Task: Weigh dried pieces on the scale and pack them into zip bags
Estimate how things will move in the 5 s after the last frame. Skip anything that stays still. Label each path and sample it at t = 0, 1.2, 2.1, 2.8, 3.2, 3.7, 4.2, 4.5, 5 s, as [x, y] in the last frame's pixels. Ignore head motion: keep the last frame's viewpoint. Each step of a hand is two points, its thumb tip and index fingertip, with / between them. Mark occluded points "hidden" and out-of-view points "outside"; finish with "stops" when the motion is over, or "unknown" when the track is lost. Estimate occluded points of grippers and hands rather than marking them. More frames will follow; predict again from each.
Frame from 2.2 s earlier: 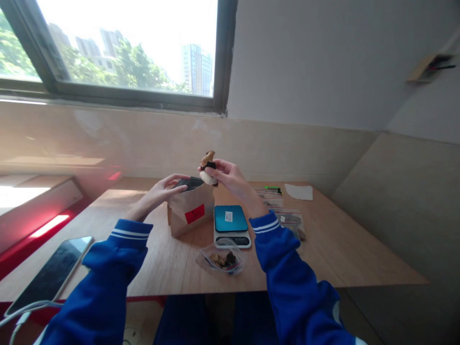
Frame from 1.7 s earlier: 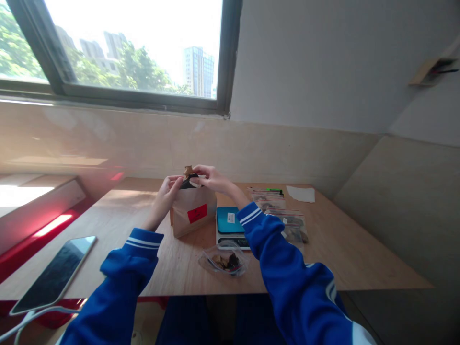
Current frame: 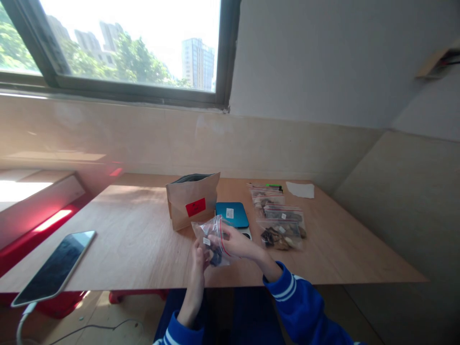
clear zip bag with red seal: [211, 241] [215, 264] [198, 254] [195, 255] [194, 251] [194, 252] [198, 263] [196, 264] [202, 268]
small bunch of tan dried pieces: hidden [209, 256] [217, 221] hidden hidden hidden hidden hidden hidden
right hand: [208, 238]/[201, 231] [201, 270]/[197, 263] [210, 219]/[203, 223] [190, 176]/[182, 167] [211, 224]/[205, 235] [188, 268]/[174, 255] [186, 275]/[178, 266] [185, 278]/[179, 268] [186, 269]/[186, 266]

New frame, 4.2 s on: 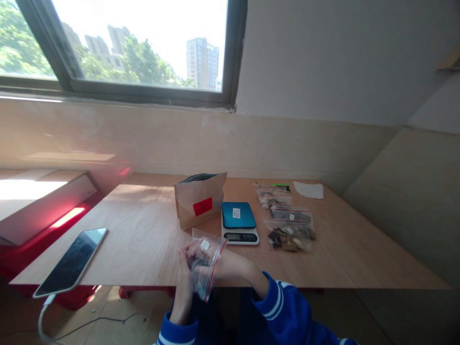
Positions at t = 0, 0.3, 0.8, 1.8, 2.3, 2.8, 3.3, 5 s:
clear zip bag with red seal: [206, 262] [204, 263] [210, 267] [215, 253] [196, 248] [163, 252] stops
dark dried strips: hidden hidden [203, 257] [206, 252] [212, 246] [211, 168] [204, 174] hidden
left hand: [183, 246]/[199, 244] [181, 246]/[196, 242] [195, 248]/[199, 244] [197, 259]/[196, 251] [184, 256]/[180, 248] [143, 259]/[136, 256] [151, 256]/[146, 249] [132, 247]/[131, 238]
right hand: [195, 274]/[187, 265] [193, 277]/[188, 266] [195, 267]/[195, 265] [202, 258]/[201, 256] [208, 251]/[204, 251] [209, 168]/[204, 170] [204, 178]/[197, 168] [275, 221]/[267, 219]

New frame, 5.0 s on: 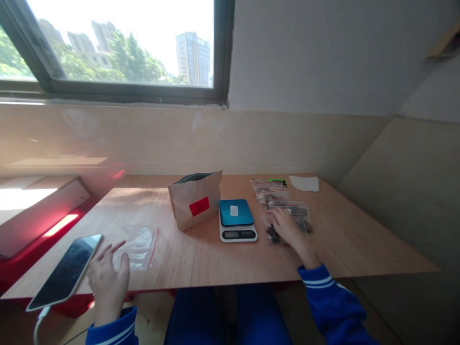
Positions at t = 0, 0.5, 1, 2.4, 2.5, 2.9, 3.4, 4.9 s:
clear zip bag with red seal: [280, 231] [291, 223] [284, 243] [294, 260] [301, 261] [302, 252] [248, 242] [225, 246]
left hand: [129, 251]/[127, 243] [154, 241]/[153, 238] [160, 237]/[164, 232] unknown
right hand: [273, 216]/[265, 215] [297, 218]/[296, 220] [287, 229]/[286, 231] [292, 241]/[289, 239] [298, 244]/[295, 240] [297, 243]/[293, 240] [252, 250]/[253, 254] [216, 250]/[209, 232]

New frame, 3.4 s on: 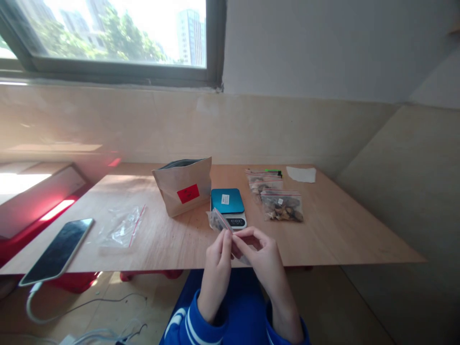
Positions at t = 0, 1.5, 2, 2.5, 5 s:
clear zip bag with red seal: [221, 226] [208, 229] [200, 226] [190, 225] [188, 230]
handful of brown and black dried pieces: hidden [203, 224] [209, 219] [191, 147] hidden
left hand: [232, 233]/[236, 248] [195, 234]/[207, 227] [186, 225]/[198, 220] [180, 226]/[191, 220] [169, 226]/[185, 219]
right hand: [234, 235]/[235, 239] [199, 235]/[193, 218] [203, 233]/[199, 216] [189, 152]/[187, 136] [191, 235]/[188, 225]

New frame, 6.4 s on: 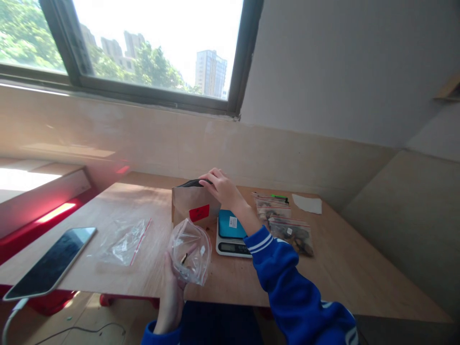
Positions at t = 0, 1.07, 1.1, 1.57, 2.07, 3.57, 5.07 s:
clear zip bag with red seal: [190, 251] [181, 251] [181, 251] [194, 249] [208, 267] [146, 234] [145, 238]
clear zip bag of dried pieces: [295, 238] [295, 238] [295, 238] [295, 238] [295, 238] [291, 238] [210, 258]
small dark dried piece: [208, 228] [210, 177] [208, 173] hidden hidden hidden hidden
left hand: [172, 248]/[188, 238] [161, 252]/[180, 243] [161, 252]/[181, 243] [178, 251]/[192, 243] [188, 251]/[190, 239] [157, 239]/[153, 227] [225, 265]/[231, 276]
right hand: [200, 182]/[199, 182] [212, 180]/[212, 180] [212, 173]/[212, 173] [205, 254]/[193, 255] [198, 276]/[189, 274] [293, 232]/[290, 227] [230, 270]/[228, 275]

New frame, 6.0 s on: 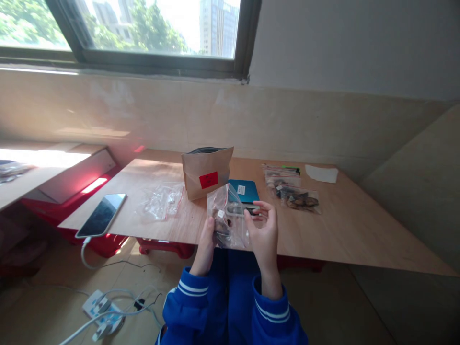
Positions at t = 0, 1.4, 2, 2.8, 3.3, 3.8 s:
clear zip bag of dried pieces: [229, 218] [210, 213] [195, 210] stops
handful of brown dried slices: hidden [222, 205] [211, 142] [212, 145] [210, 144] [209, 139]
left hand: [212, 216]/[222, 209] [198, 213]/[208, 205] [189, 212]/[190, 204] stops
right hand: [246, 210]/[254, 205] [220, 209]/[221, 194] [206, 143]/[209, 130] [208, 143]/[207, 138] [207, 141]/[206, 139] [208, 134]/[208, 135]

